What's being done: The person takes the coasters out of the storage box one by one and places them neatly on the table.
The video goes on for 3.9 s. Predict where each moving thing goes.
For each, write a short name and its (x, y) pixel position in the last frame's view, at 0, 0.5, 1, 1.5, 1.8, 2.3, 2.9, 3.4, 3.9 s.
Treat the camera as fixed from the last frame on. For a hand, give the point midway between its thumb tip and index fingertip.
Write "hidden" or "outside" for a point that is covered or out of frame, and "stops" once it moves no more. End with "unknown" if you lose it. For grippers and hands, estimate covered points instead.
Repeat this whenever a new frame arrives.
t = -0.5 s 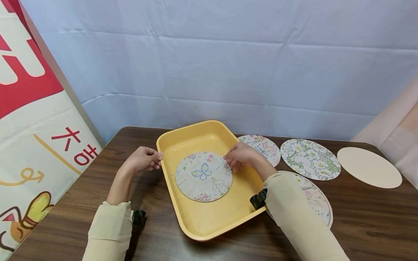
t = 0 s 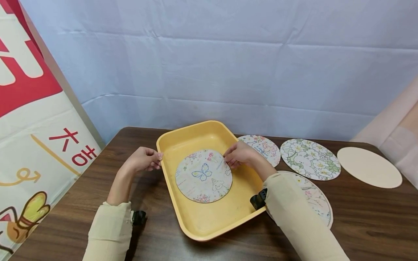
right hand: (228, 159) (228, 161) (229, 161) (229, 160) (229, 160) (229, 159) (228, 156) (228, 153) (229, 150)

